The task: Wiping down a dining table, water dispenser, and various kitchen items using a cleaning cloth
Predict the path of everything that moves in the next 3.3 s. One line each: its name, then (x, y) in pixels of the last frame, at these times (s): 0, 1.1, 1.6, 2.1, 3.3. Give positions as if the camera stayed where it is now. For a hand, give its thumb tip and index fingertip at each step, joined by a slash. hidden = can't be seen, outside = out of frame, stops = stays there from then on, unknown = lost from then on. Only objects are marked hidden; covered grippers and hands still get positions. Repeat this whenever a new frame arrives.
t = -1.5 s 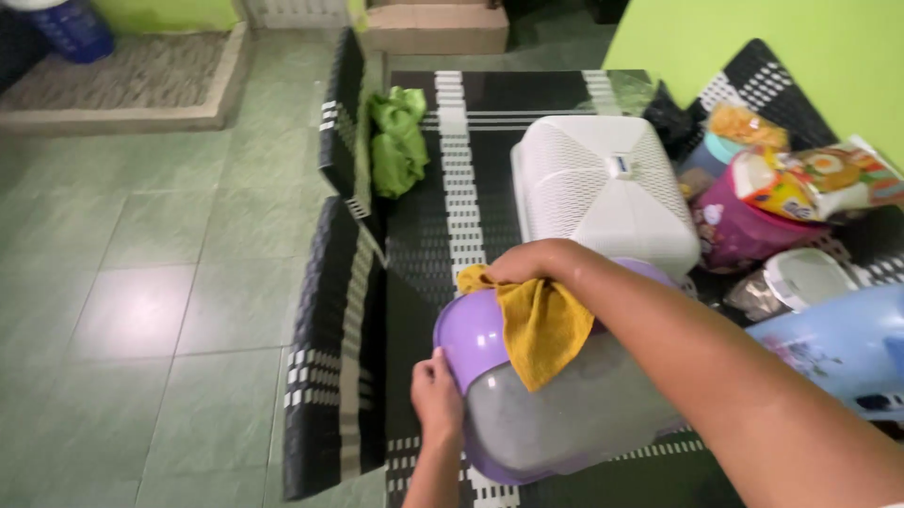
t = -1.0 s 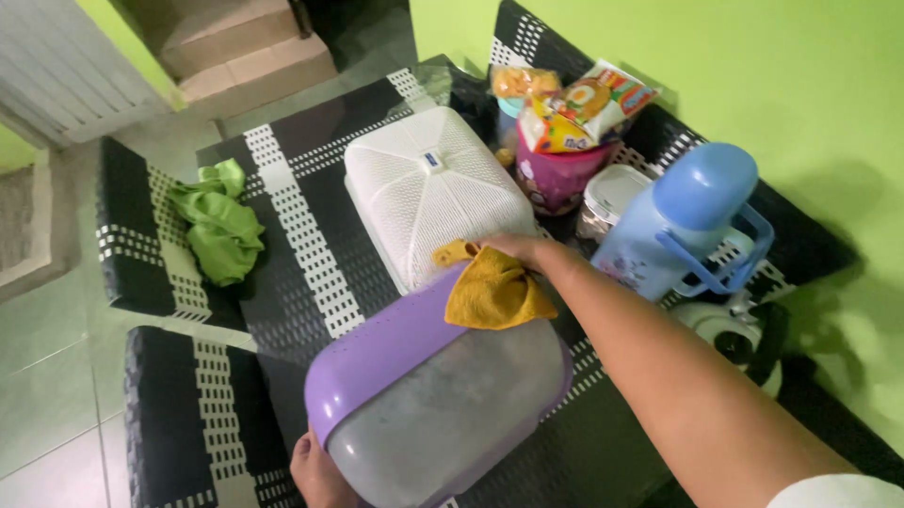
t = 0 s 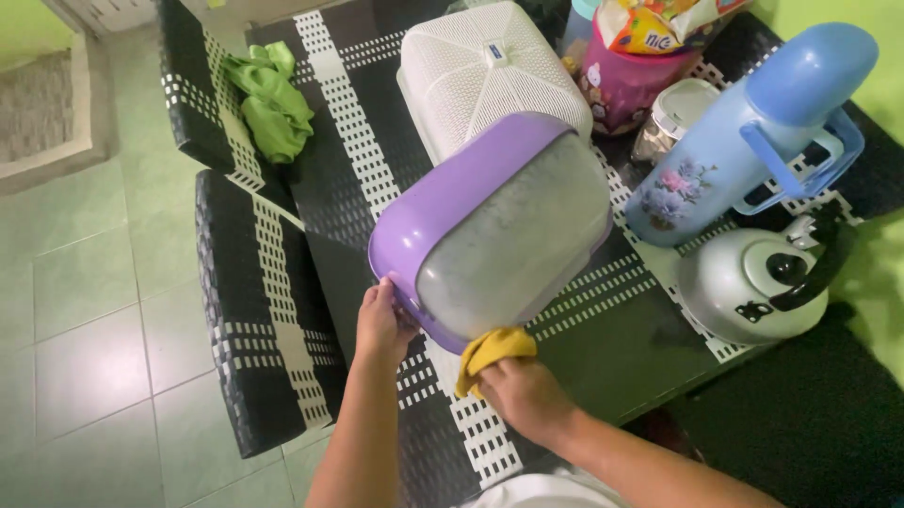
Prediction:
yellow cleaning cloth: (493, 354) (548, 201) (414, 243) (548, 201) (408, 245)
dish rack box with purple and clear lid: (490, 233) (487, 268) (488, 237) (475, 241) (468, 165)
left hand: (383, 280)/(392, 295) (395, 291)/(393, 293) (382, 294)/(382, 295) (384, 273)/(385, 274) (386, 191)/(388, 198)
right hand: (477, 385)/(478, 373) (539, 137)/(535, 128) (378, 270)/(357, 254) (568, 138)/(566, 131) (416, 262)/(399, 247)

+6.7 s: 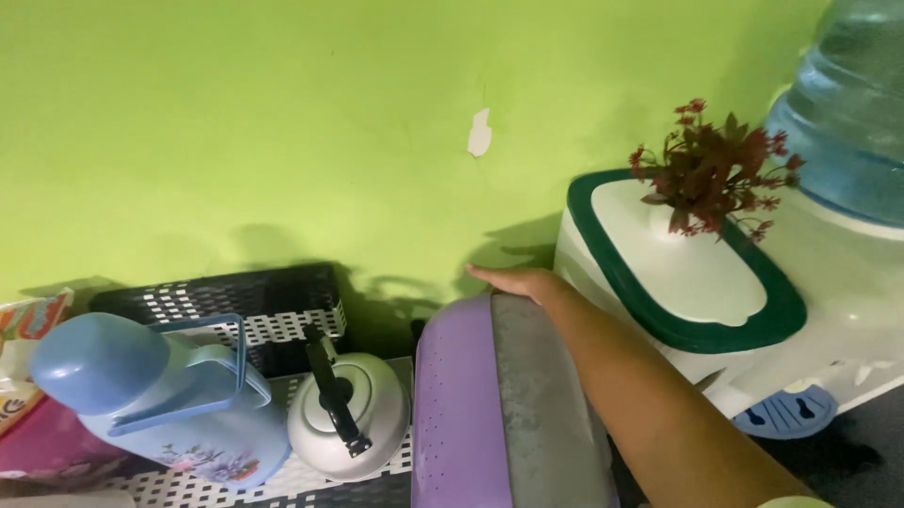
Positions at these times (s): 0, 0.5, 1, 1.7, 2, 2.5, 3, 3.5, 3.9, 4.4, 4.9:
yellow cleaning cloth: hidden hidden hidden outside outside outside outside (712, 415) (661, 390) (766, 430) (729, 399)
dish rack box with purple and clear lid: (506, 416) (527, 385) (501, 360) (495, 323) stops
right hand: (461, 265)/(487, 273) (487, 232)/(514, 251) (454, 307)/(466, 257) (281, 342)/(269, 314) (225, 482)/(203, 464) outside/(422, 487) (885, 506)/(841, 494) (717, 389)/(697, 377) (635, 374)/(652, 343) (766, 429)/(762, 428) (724, 430)/(711, 409)

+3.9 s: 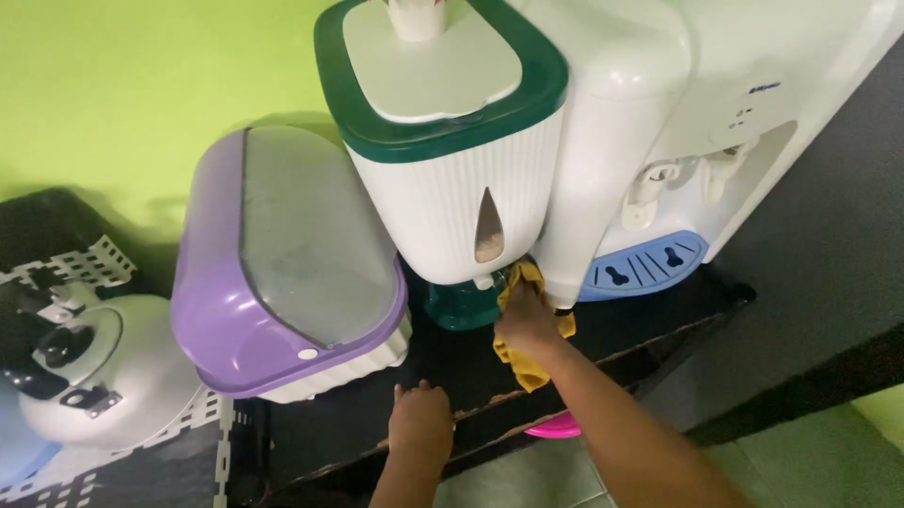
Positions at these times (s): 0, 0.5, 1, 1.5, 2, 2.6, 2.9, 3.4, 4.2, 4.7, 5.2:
yellow cleaning cloth: (528, 327) (646, 354) (594, 322) (578, 411) (533, 342) outside (384, 470) (442, 451) (526, 422) (457, 463) (437, 504)
left hand: (445, 419)/(441, 412) (433, 396)/(438, 396) (429, 403)/(421, 394) (480, 450)/(464, 464) (404, 363)/(409, 361) (397, 444)/(385, 423) (279, 504)/(268, 468) (314, 489)/(309, 489) (478, 491)/(469, 459) (347, 477)/(348, 452) (323, 474)/(333, 447)
right hand: (494, 313)/(517, 276) (645, 352)/(643, 352) (591, 359)/(576, 338) (570, 406)/(565, 380) (511, 372)/(530, 348) outside/(410, 507) (408, 503)/(377, 470) outside (543, 448)/(537, 442) (469, 444)/(475, 447) (423, 431)/(419, 419)

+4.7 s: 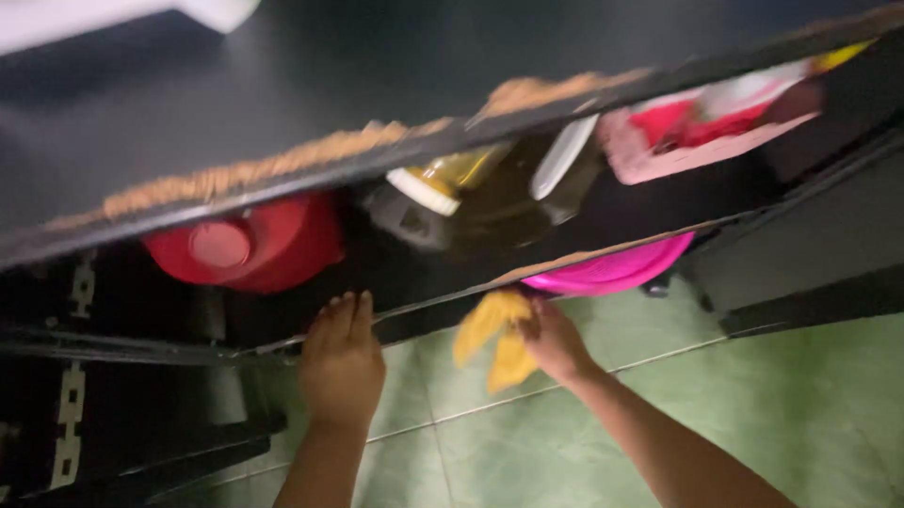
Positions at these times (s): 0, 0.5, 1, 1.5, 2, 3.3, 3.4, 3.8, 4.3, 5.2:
yellow cleaning cloth: (497, 339) (473, 380) (442, 432) outside hidden hidden hidden hidden hidden outside
left hand: (360, 327)/(363, 294) (326, 315)/(344, 280) (369, 352)/(358, 298) outside/(99, 488) unknown
right hand: (519, 319)/(523, 323) (446, 301)/(443, 287) (431, 436)/(431, 423) unknown

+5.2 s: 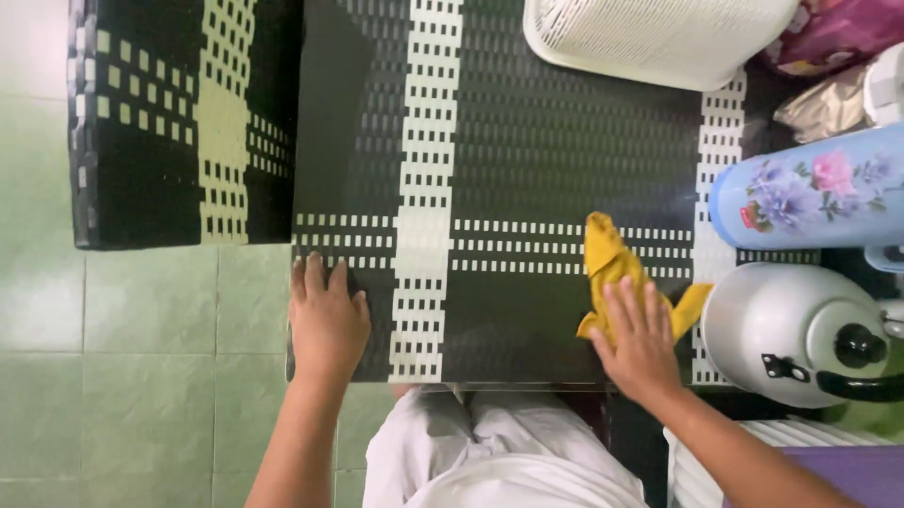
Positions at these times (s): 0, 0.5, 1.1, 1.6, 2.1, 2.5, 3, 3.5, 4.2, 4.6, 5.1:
yellow cleaning cloth: (624, 285) (372, 335) (655, 214) (663, 300) (663, 300) (663, 300) (663, 300) (663, 300) (663, 300) (638, 227) (643, 178)
blue floral thermos: (812, 195) (812, 195) (812, 195) outside (867, 152) (580, 78) (482, 139) (422, 58) stops
small clear jar with white lid: (847, 99) (847, 99) (847, 99) (847, 99) (847, 99) (847, 99) (847, 99) (848, 50) (640, 131) (589, 109) (589, 107)
left hand: (357, 295)/(336, 264) (355, 261)/(349, 237) (698, 225)/(711, 179) (891, 263)/outside (895, 259)/(891, 110) (694, 200)/(624, 13) (545, 248)/(459, 201) (562, 239)/(543, 224) (529, 186)/(489, 141) (546, 158)/(517, 127) (562, 132)/(534, 145)
right hand: (592, 332)/(609, 284) (343, 407)/(333, 399) (615, 245)/(660, 207) outside outside (676, 190)/(692, 204) (803, 199)/(823, 146) (775, 81)/outside (568, 169)/(631, 88) (662, 205)/(663, 209) (594, 208)/(601, 166)

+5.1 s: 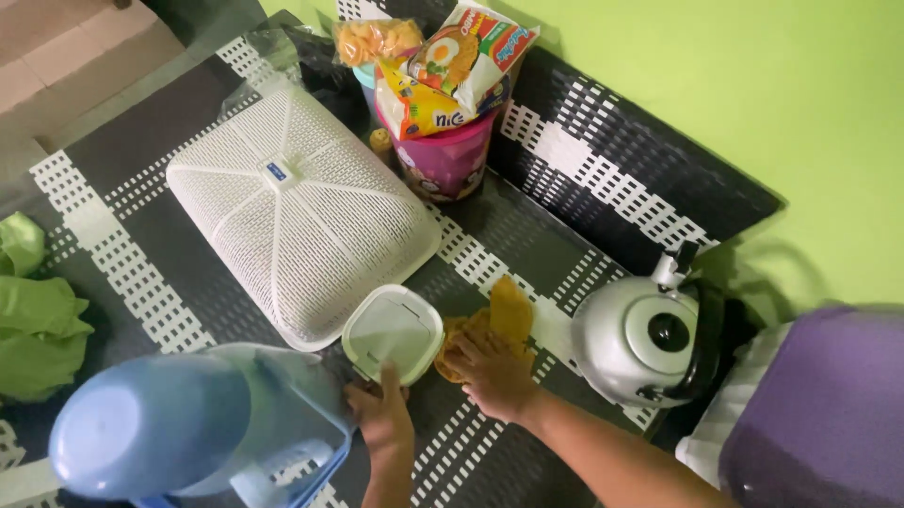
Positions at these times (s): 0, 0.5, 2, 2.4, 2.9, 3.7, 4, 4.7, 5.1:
yellow cleaning cloth: (492, 333) (529, 212) outside stops
blue floral thermos: (198, 423) (198, 423) (198, 423) (248, 424) (228, 492) (573, 364) (745, 322) (707, 281) (707, 281)
small clear jar with white lid: (391, 336) (388, 343) (362, 331) (379, 380) outside outside outside outside outside
left hand: (386, 364)/(376, 383) (382, 358)/(369, 371) (338, 479)/(343, 478) (311, 506)/(209, 491) outside (573, 441)/(510, 418) (720, 417)/(643, 356) (472, 417)/(452, 386) (410, 492)/(422, 500)
right hand: (464, 390)/(443, 357) (489, 222)/(496, 202) (347, 388)/(368, 377) (349, 417)/(349, 342) (330, 488)/(347, 459) (648, 417)/(669, 395) (843, 381)/(876, 367) outside/(594, 488) outside

